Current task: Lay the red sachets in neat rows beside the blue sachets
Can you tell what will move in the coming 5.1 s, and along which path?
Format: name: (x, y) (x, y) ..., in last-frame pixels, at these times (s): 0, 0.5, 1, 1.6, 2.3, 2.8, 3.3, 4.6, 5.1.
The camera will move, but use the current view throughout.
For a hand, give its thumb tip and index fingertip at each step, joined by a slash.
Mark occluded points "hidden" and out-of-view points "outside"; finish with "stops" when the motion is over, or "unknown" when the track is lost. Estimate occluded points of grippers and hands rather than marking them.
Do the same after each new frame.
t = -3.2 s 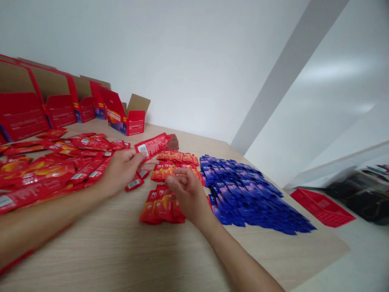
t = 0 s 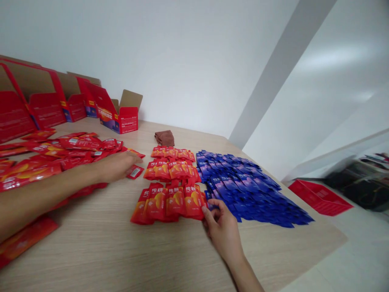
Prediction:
red mango sachet: (135, 172) (130, 173) (153, 184) (183, 197) (184, 202) stops
red mango sachet: (136, 153) (136, 153) (136, 153) (136, 153) (136, 153) (138, 156) (140, 150) (162, 204) (162, 204)
red mango sachet: hidden hidden hidden hidden hidden hidden hidden (119, 144) (129, 144)
left hand: (139, 171)/(145, 172) (122, 171)/(135, 170) unknown

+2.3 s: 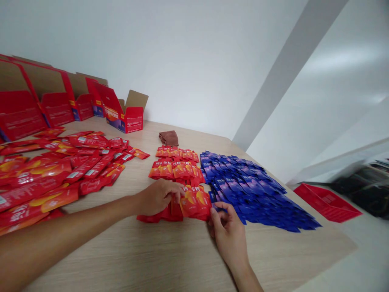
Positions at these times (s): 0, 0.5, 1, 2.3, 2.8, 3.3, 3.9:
red mango sachet: (140, 154) (142, 156) (145, 149) (166, 203) stops
red mango sachet: hidden hidden hidden (126, 142) (136, 142) (145, 142) (153, 150)
left hand: (165, 196)/(175, 205) (137, 158)/(143, 156) (136, 154)/(145, 153) (129, 147)/(124, 139) unknown

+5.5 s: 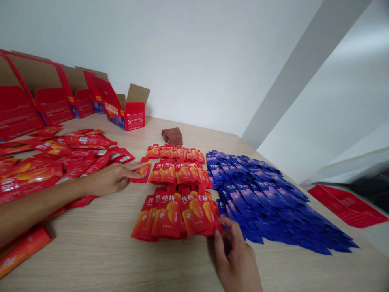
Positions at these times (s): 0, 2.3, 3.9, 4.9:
red mango sachet: (125, 157) hidden (146, 154) (146, 154)

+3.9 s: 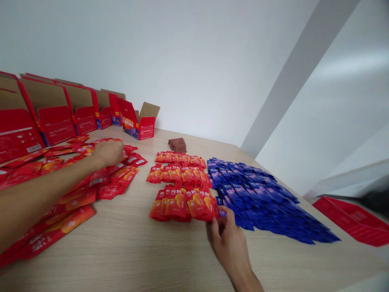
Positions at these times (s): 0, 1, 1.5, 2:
right hand: (214, 216)/(216, 209) (212, 217)/(216, 209) (213, 215)/(216, 209) (190, 182)/(190, 185)

